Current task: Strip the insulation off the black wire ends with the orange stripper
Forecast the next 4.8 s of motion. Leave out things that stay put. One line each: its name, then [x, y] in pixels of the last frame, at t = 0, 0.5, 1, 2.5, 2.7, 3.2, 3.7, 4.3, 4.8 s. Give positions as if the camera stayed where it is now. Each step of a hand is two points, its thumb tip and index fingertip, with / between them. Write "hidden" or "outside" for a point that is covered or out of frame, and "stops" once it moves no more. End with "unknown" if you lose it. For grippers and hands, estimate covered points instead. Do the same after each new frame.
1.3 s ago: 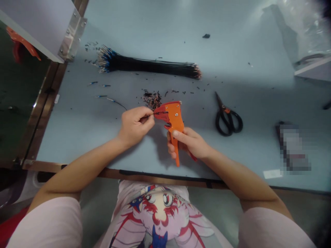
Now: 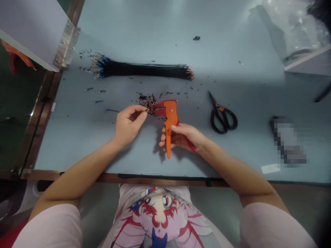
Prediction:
orange wire stripper: [171, 120] [170, 124] [172, 123] [170, 120] [178, 116] [156, 99] [176, 116] [171, 122] [172, 123]
single black wire: [132, 115] [140, 126] [139, 126] [132, 126] [119, 114] [99, 104] [124, 113] [133, 120] [134, 124]
left hand: [147, 113]/[147, 112] [159, 126]/[160, 126] [160, 127]/[163, 127] [155, 125]/[156, 125] [141, 109]/[141, 109] [118, 94]/[119, 95] [141, 109]/[143, 108] [147, 117]/[150, 117] [148, 118]/[151, 119]
right hand: [169, 127]/[165, 131] [169, 132]/[164, 136] [170, 130]/[166, 138] [170, 125]/[165, 128] [177, 131]/[171, 128] [154, 114]/[151, 111] [170, 130]/[166, 127] [168, 135]/[164, 134] [168, 133]/[167, 139]

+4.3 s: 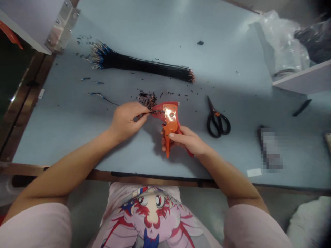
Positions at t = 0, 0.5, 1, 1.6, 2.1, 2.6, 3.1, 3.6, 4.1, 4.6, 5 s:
orange wire stripper: [171, 123] [172, 123] [172, 124] [191, 110] [174, 122] [174, 123] [172, 125] [186, 113] [174, 121] [172, 125] [172, 125]
right hand: [167, 135]/[163, 134] [168, 133]/[166, 139] [170, 131]/[169, 141] [188, 111]/[181, 122] [172, 131]/[164, 136] [170, 133]/[165, 139] [167, 133]/[168, 143] [183, 117]/[177, 126] [172, 129]/[166, 132] [169, 137]/[164, 139] [168, 133]/[165, 141]

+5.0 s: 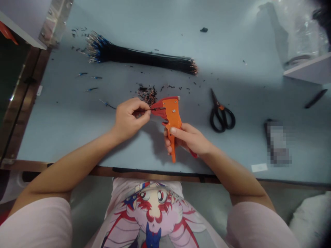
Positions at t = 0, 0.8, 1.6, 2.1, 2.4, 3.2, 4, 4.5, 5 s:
orange wire stripper: [173, 120] [185, 108] [174, 121] [175, 120] [175, 123] [174, 123] [170, 120] stops
single black wire: [134, 114] [130, 112] [132, 112] [139, 121] [141, 122] [142, 125] [139, 122] stops
left hand: [148, 111]/[149, 114] [145, 110]/[145, 111] [151, 109]/[151, 109] [157, 120]/[158, 120] [160, 123]/[161, 122] [162, 125]/[162, 126] [161, 122]/[162, 122] stops
right hand: [169, 129]/[166, 136] [183, 109]/[178, 120] [173, 130]/[164, 133] [174, 136]/[164, 133] [173, 138]/[164, 135] [174, 132]/[167, 137] [166, 125]/[168, 134] [168, 125]/[165, 133] [169, 124]/[167, 135]

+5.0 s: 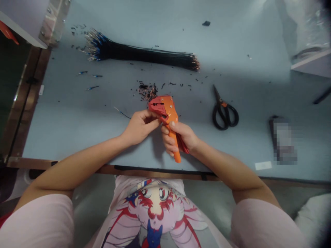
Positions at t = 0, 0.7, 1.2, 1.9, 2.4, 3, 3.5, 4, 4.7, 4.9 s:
orange wire stripper: [171, 119] [170, 118] [171, 117] [176, 115] [178, 119] [177, 119] [177, 119] [176, 115] [178, 118] [180, 118]
single black wire: [140, 121] [138, 119] [137, 121] [135, 113] [144, 121] [145, 121] [145, 122] [144, 120] [146, 119] [145, 116]
left hand: [165, 120]/[165, 120] [159, 120]/[161, 121] [161, 120]/[159, 122] [154, 112]/[153, 111] [166, 122]/[160, 121] [164, 122]/[160, 122] [165, 124]/[162, 124] [163, 121]/[160, 120] [166, 121]/[163, 118] [162, 118]/[162, 115]
right hand: [170, 122]/[168, 133] [166, 120]/[165, 131] [166, 117]/[165, 128] [173, 123]/[167, 124] [176, 126]/[168, 131] [177, 125]/[169, 133] [177, 125]/[170, 134] [174, 115]/[171, 129] [179, 127]/[168, 132] [182, 128]/[169, 132]

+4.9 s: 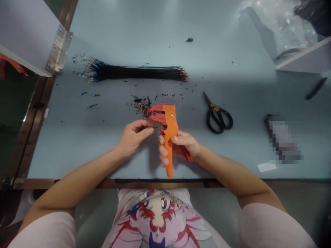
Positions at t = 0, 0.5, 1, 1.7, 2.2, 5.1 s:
orange wire stripper: [171, 128] [168, 128] [167, 124] [170, 117] [151, 113] [175, 118]
single black wire: [139, 129] [140, 132] [138, 129] [118, 128] [105, 122] hidden
left hand: [155, 129]/[155, 126] [159, 133]/[156, 131] [156, 129]/[155, 128] [134, 109]/[133, 109] [116, 99]/[115, 101] [120, 167]/[124, 169]
right hand: [172, 138]/[163, 142] [168, 137]/[162, 145] [164, 126]/[163, 141] [168, 122]/[165, 123] [147, 125]/[146, 120] [170, 127]/[166, 122]

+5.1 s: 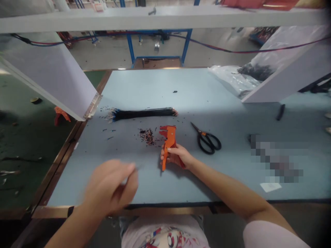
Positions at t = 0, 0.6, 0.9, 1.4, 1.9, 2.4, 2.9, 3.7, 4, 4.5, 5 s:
orange wire stripper: [170, 142] [167, 148] [165, 150] [167, 150] [166, 150] [177, 136] [166, 148] stops
left hand: [134, 171]/[136, 172] [147, 143]/[147, 143] [148, 144]/[149, 143] [148, 146]/[150, 145] [148, 145]/[149, 147] [142, 140]/[143, 140] [148, 144]/[149, 144] [148, 144]/[150, 146] [148, 145]/[149, 147] [149, 145]/[150, 146] [145, 143]/[148, 143]
right hand: [167, 149]/[164, 146] [163, 160]/[161, 157] [163, 161]/[161, 159] [164, 160]/[163, 163] [162, 159]/[167, 165] [172, 142]/[172, 147] [164, 160]/[163, 161] [164, 159]/[164, 163] [162, 159]/[166, 166] [162, 157]/[170, 166] [166, 159]/[166, 160]

